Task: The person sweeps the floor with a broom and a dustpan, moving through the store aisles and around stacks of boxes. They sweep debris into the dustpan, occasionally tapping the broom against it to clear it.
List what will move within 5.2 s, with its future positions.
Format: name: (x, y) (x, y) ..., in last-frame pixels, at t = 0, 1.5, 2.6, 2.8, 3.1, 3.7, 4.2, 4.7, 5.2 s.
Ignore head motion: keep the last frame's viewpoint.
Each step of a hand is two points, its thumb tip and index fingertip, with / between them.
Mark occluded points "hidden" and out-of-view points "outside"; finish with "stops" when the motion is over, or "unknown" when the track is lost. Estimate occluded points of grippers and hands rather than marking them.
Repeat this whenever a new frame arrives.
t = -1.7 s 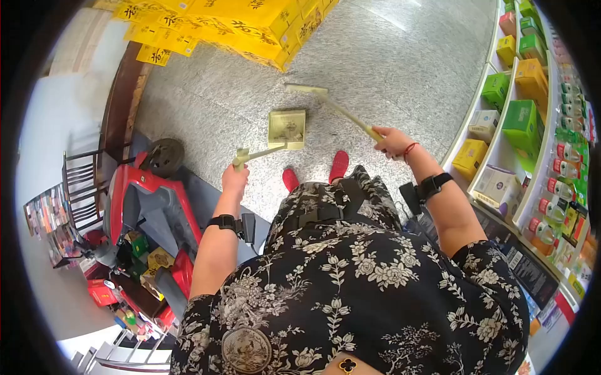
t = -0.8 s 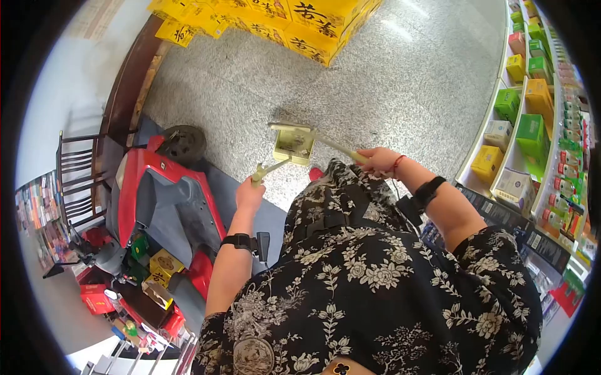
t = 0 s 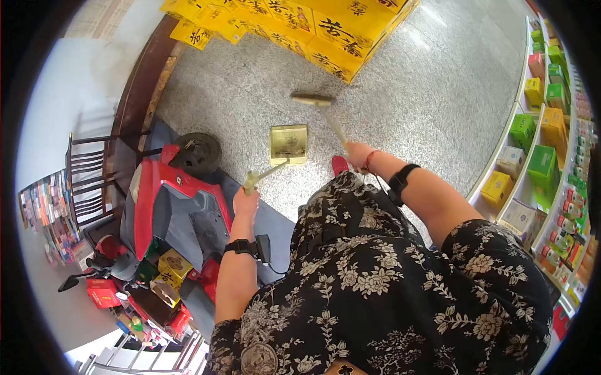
pale green long-handled dustpan: (288, 145) (207, 109) (201, 65) (203, 59) (202, 50) (165, 59) (141, 79) (141, 73) (138, 69)
pale green broom: (332, 124) (228, 87) (226, 26) (234, 18) (230, 35) (166, 33) (157, 58) (147, 38) (146, 48)
left hand: (257, 193)/(256, 189) (186, 147)/(186, 143) (171, 99)/(172, 98) (171, 91)/(171, 90) (175, 79)/(176, 79) (147, 96)/(148, 94) (133, 107)/(134, 106) (131, 105)/(131, 104) (128, 97)/(130, 97)
right hand: (350, 161)/(346, 153) (249, 108)/(253, 95) (252, 35)/(249, 31) (249, 34)/(248, 32) (242, 51)/(240, 50) (178, 37)/(180, 34) (166, 60)/(168, 58) (160, 32)/(158, 34) (155, 35)/(157, 38)

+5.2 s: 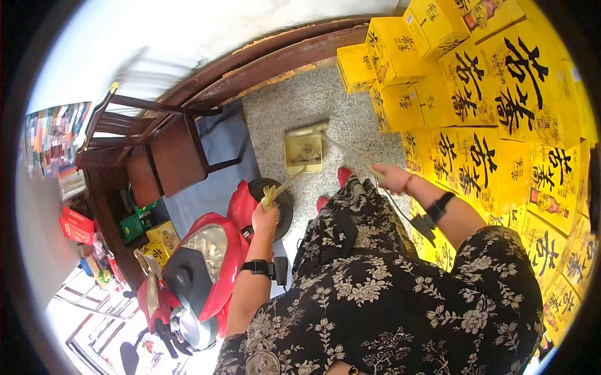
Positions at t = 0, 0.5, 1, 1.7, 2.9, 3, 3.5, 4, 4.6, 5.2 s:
pale green long-handled dustpan: (304, 153) (293, 159) (288, 187) (319, 241) (360, 278) (361, 282) (362, 296) (360, 306) (378, 310) (383, 315)
pale green broom: (345, 152) (302, 101) (319, 194) (369, 216) (381, 283) (378, 294) (412, 293) (373, 321) (410, 317) (388, 335)
left hand: (275, 209)/(274, 203) (269, 223)/(268, 216) (264, 229)/(262, 224) (274, 265)/(275, 259) (321, 301)/(321, 297) (325, 304)/(325, 300) (327, 313)/(327, 309) (329, 317)/(330, 313) (348, 319)/(349, 315) (359, 324)/(360, 321)
right hand: (381, 182)/(372, 165) (330, 132)/(319, 121) (357, 225)/(347, 205) (366, 246)/(368, 228) (381, 303)/(382, 292) (381, 313)/(381, 301) (401, 309)/(405, 299) (370, 334)/(371, 327) (397, 328)/(402, 321) (382, 347)/(386, 339)

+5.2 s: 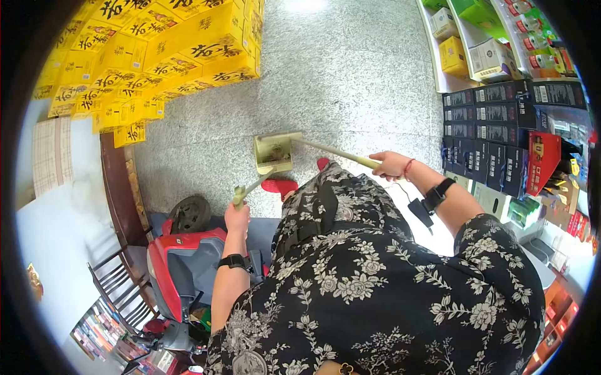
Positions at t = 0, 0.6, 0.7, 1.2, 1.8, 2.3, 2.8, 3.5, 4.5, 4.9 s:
pale green long-handled dustpan: (273, 155) (310, 155) (311, 160) (319, 178) (345, 193) (378, 190) (421, 199) (422, 215) (430, 242) (442, 251)
pale green broom: (334, 151) (374, 117) (365, 135) (368, 179) (395, 185) (443, 190) (459, 187) (467, 214) (466, 237) (463, 247)
left hand: (246, 207)/(245, 203) (276, 209)/(274, 203) (277, 212)/(275, 206) (292, 225)/(289, 219) (315, 237)/(312, 231) (351, 231)/(348, 226) (394, 235)/(391, 229) (396, 248)/(393, 242) (409, 266)/(408, 261) (424, 277)/(422, 273)
right hand: (376, 175)/(369, 159) (381, 152)/(386, 155) (379, 169)/(383, 170) (400, 204)/(396, 194) (402, 214)/(401, 210) (456, 218)/(453, 205) (456, 211)/(454, 206) (468, 237)/(468, 228) (468, 257)/(469, 247) (463, 264)/(462, 256)

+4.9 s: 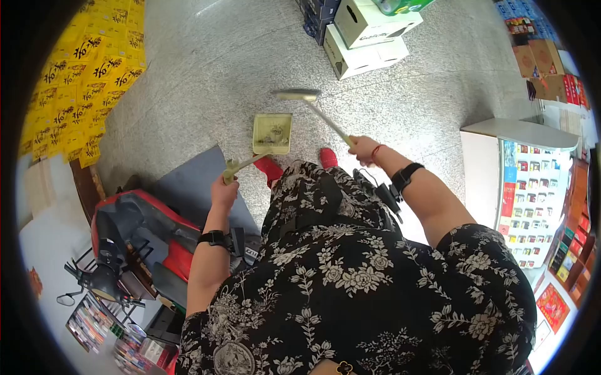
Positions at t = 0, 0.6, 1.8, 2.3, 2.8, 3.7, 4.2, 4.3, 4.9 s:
pale green long-handled dustpan: (272, 134) (294, 158) (347, 194) (386, 193) (442, 185) (475, 158) (480, 129) (480, 125) (495, 101)
pale green broom: (324, 117) (363, 103) (420, 169) (427, 212) (493, 194) (497, 187) (491, 152) (493, 148) (520, 120)
left hand: (237, 183)/(236, 178) (261, 213)/(259, 207) (310, 236)/(306, 228) (352, 228)/(349, 222) (417, 214)/(412, 207) (461, 173)/(457, 165) (472, 140)/(466, 135) (474, 136)/(468, 132) (489, 114)/(483, 111)
right hand: (349, 152)/(345, 140) (391, 134)/(387, 124) (419, 190)/(417, 187) (442, 239)/(437, 229) (491, 216)/(489, 210) (496, 219)/(496, 212) (501, 184)/(496, 175) (506, 180)/(501, 171) (521, 135)/(519, 134)

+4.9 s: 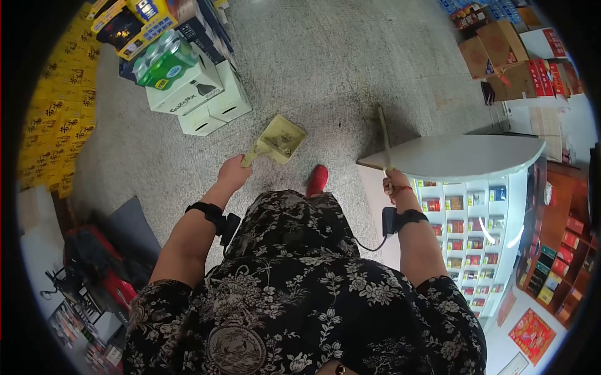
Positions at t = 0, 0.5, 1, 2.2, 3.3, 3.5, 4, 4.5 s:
pale green long-handled dustpan: (280, 139) (319, 115) (323, 77) (316, 14) outside outside outside outside
pale green broom: (386, 145) (362, 139) (413, 92) (400, 15) outside outside outside outside
left hand: (250, 168)/(245, 164) (298, 140)/(292, 136) (299, 101)/(295, 99) (297, 30)/(291, 31) outside outside outside outside
right hand: (385, 170)/(387, 167) (392, 178)/(389, 168) (423, 116)/(422, 116) (409, 30)/(409, 32) outside outside outside outside

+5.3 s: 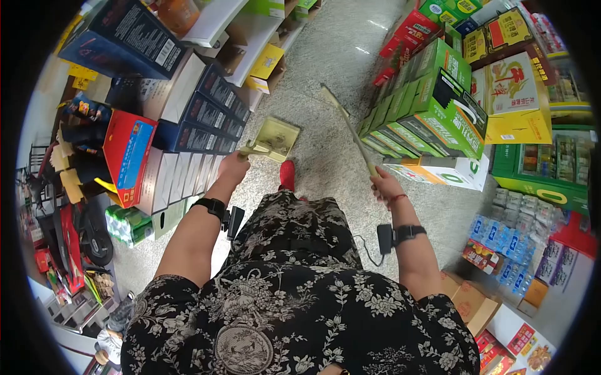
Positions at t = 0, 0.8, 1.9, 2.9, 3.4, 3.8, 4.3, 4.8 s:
pale green long-handled dustpan: (277, 138) (276, 82) (318, 24) outside outside outside outside outside
pale green broom: (354, 134) (332, 97) (366, 26) outside outside outside outside outside
left hand: (246, 163)/(243, 154) (259, 105)/(260, 102) (300, 32)/(296, 33) (307, 2)/(304, 3) outside outside outside outside
right hand: (371, 178)/(372, 169) (365, 136)/(366, 130) (394, 41)/(390, 41) (386, 11)/(383, 12) (381, 6)/(380, 5) (409, 1)/(402, 1) outside outside

